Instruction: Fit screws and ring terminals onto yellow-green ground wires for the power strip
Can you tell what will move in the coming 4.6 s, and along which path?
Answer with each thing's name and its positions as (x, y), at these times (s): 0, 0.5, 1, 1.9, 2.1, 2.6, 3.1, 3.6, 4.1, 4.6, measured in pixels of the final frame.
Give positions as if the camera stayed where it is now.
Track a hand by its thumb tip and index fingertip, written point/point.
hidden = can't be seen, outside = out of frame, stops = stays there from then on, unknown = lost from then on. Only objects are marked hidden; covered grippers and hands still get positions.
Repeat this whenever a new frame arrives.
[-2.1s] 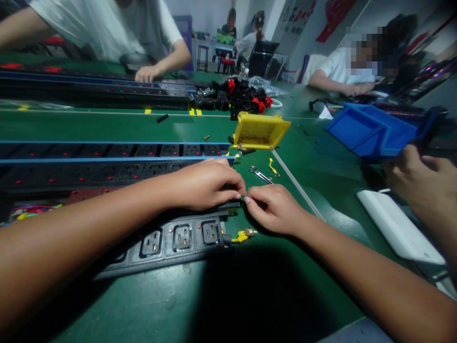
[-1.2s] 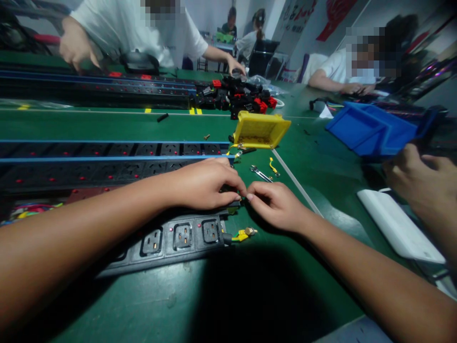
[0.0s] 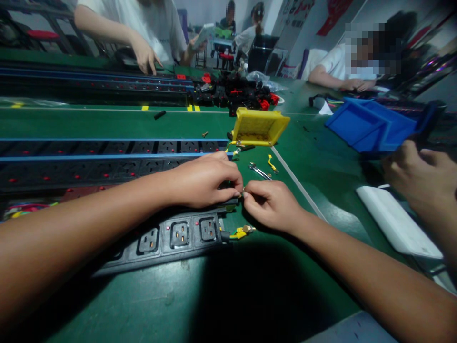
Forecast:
left hand: (236, 192)/(238, 195) (238, 194)/(243, 192) (238, 195)/(243, 195) (237, 195)/(243, 194) (239, 197)/(250, 195) (239, 195)/(246, 196) (238, 195)/(244, 196) (237, 193)/(246, 193) (238, 193)/(245, 195) (230, 183)/(243, 187)

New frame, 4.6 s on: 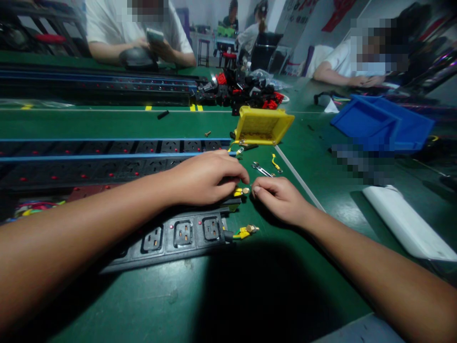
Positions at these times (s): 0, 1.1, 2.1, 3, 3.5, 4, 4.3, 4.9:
power strip with red-brown sockets: (81, 192) (81, 192) (81, 192) (103, 232) (100, 236) (108, 232) (115, 234) (103, 234)
power strip with grey IEC sockets: (152, 240) (152, 240) (102, 283) hidden hidden (102, 298) stops
power strip with black sockets: (108, 170) (108, 170) (108, 170) (108, 170) (108, 170) (108, 170) (108, 170) (110, 182)
blue-edged power strip: (119, 148) (119, 148) (119, 148) (119, 148) (119, 148) (119, 148) (119, 148) (100, 152)
left hand: (233, 183)/(247, 187) (236, 205)/(238, 197) (231, 284)/(250, 232) unknown
right hand: (253, 189)/(258, 201) (254, 190)/(256, 201) (253, 194)/(256, 206) (239, 257)/(225, 197) (238, 250)/(226, 206) (239, 251)/(226, 207) (238, 251)/(225, 207) (250, 248)/(230, 198)

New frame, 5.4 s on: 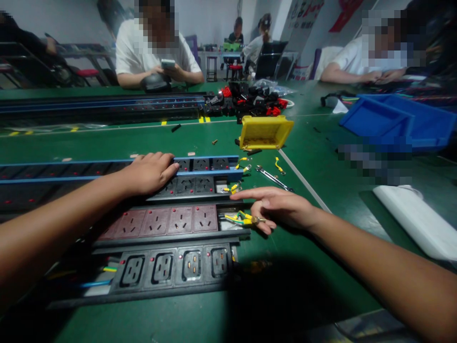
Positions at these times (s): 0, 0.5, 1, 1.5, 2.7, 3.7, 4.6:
power strip with black sockets: (136, 198) (138, 201) (169, 195) stops
blue-edged power strip: (125, 169) (126, 171) (134, 165) stops
short yellow-green ground wire: (278, 166) (278, 166) (278, 166) (278, 166) (272, 162) (263, 166) (259, 169)
left hand: (178, 165)/(173, 162) (177, 170)/(172, 164) (177, 170)/(173, 164) (177, 169)/(173, 165) (229, 186)/(238, 188) (211, 160)/(212, 161) (217, 163)/(213, 166)
right hand: (259, 208)/(229, 200) (255, 200)/(228, 202) (252, 206)/(229, 201) (250, 208)/(228, 201) (269, 175)/(265, 171) (268, 181)/(259, 176) (247, 207)/(239, 200)

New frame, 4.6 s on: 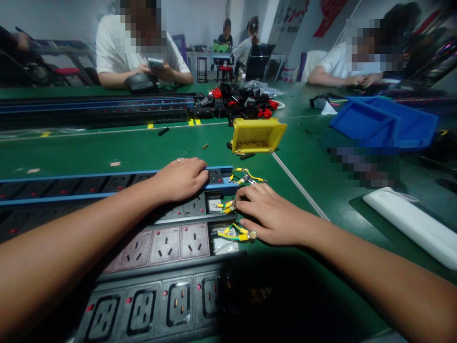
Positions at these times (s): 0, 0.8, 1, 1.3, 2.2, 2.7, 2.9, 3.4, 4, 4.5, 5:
small brass screw: (206, 147) (209, 146) (220, 158) hidden hidden hidden hidden hidden hidden hidden hidden
left hand: (208, 172)/(205, 174) (214, 155)/(213, 155) (223, 161)/(219, 168) (226, 161)/(224, 170) (241, 168)/(230, 177) (238, 164)/(246, 165) (243, 176)/(241, 177) (226, 175)/(240, 172) (227, 168)/(242, 163) (229, 165)/(241, 165) (230, 165)/(240, 166)
right hand: (243, 221)/(234, 211) (245, 219)/(234, 212) (245, 218)/(233, 211) (246, 218)/(233, 210) (259, 190)/(253, 192) (257, 189)/(248, 178) (252, 192)/(243, 175) (251, 193)/(244, 181) (248, 187)/(238, 176) (252, 189)/(248, 184) (249, 192)/(244, 186)

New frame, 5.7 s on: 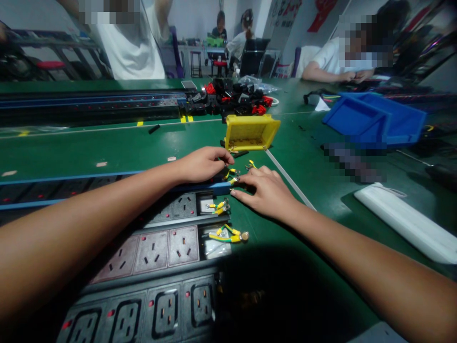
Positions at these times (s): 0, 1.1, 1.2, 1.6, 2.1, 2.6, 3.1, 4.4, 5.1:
small brass screw: hidden (256, 189) (254, 188) (251, 178) (249, 181) (244, 172) (228, 184) (220, 200) hidden
left hand: (223, 164)/(233, 166) (222, 167)/(232, 169) (222, 167)/(232, 169) (224, 162)/(234, 164) (248, 185)/(252, 181) (239, 171)/(242, 172) (219, 185)/(226, 186) (211, 203)/(215, 204) (212, 206)/(217, 208)
right hand: (235, 191)/(236, 186) (257, 191)/(256, 188) (258, 191)/(258, 192) (254, 181)/(253, 182) (251, 182)/(250, 181) (247, 196)/(244, 193) (244, 198)/(238, 198) (228, 201)/(230, 207) (227, 208)/(227, 212)

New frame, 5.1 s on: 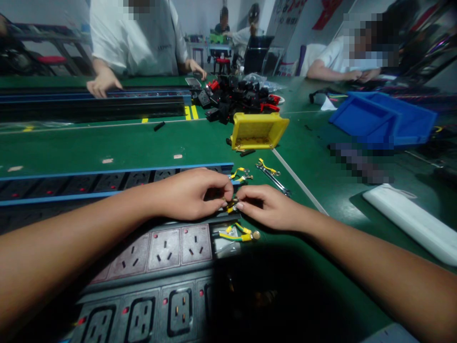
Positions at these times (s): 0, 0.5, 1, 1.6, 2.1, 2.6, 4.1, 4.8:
right hand: (236, 207)/(236, 210) (237, 206)/(234, 203) (240, 203)/(244, 207) (240, 202)/(233, 197) (238, 202)/(230, 199) (239, 203)/(229, 199) (241, 210)/(234, 208) (235, 206)/(225, 206)

